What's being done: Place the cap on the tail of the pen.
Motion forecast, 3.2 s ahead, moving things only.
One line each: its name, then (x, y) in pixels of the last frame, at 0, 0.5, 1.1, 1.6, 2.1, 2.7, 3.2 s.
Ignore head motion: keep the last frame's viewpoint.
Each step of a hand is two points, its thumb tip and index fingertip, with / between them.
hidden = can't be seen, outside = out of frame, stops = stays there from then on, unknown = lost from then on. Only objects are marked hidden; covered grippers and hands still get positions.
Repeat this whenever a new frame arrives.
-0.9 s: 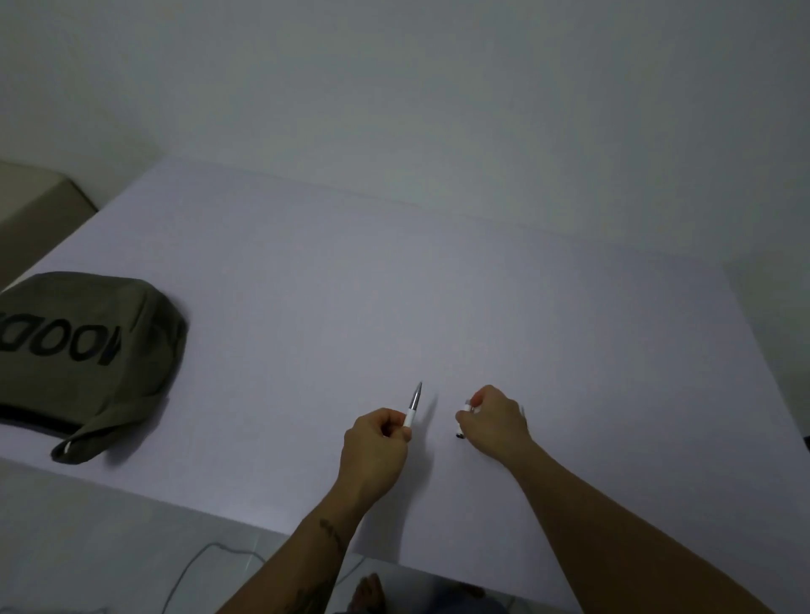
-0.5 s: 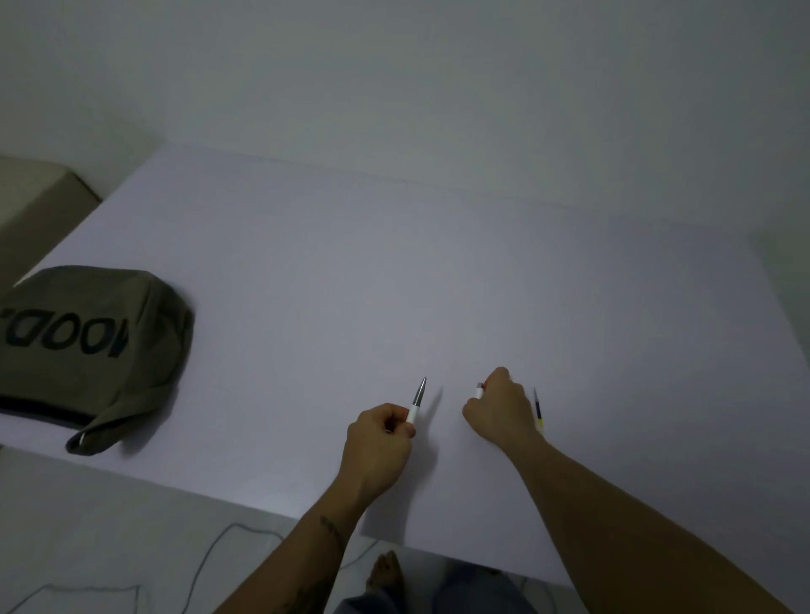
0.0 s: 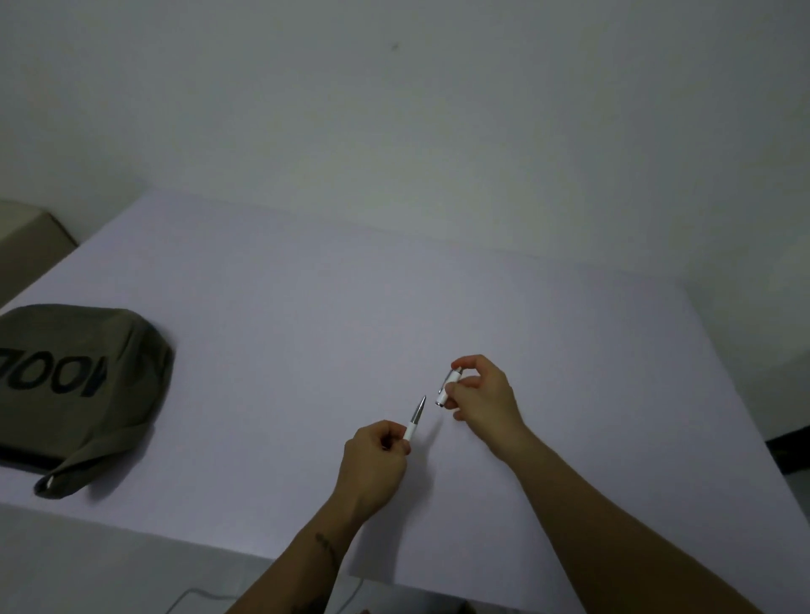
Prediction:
white pen with silver tip: (410, 430) (405, 434) (399, 432) (395, 419) (408, 420) (413, 432) (436, 439)
white pen cap with clip: (448, 386) (440, 382) (426, 401) (424, 392) (425, 387) (418, 398) (439, 412)
left hand: (403, 442)/(413, 439) (397, 445)/(407, 441) (393, 436)/(404, 431) (390, 423)/(400, 418) (404, 429)/(407, 427) (416, 437)/(413, 437) (437, 443)/(437, 446)
right hand: (452, 390)/(449, 371) (444, 382)/(445, 366) (430, 408)/(424, 393) (431, 397)/(422, 388) (423, 394)/(419, 394) (439, 404)/(435, 393) (517, 443)/(518, 423)

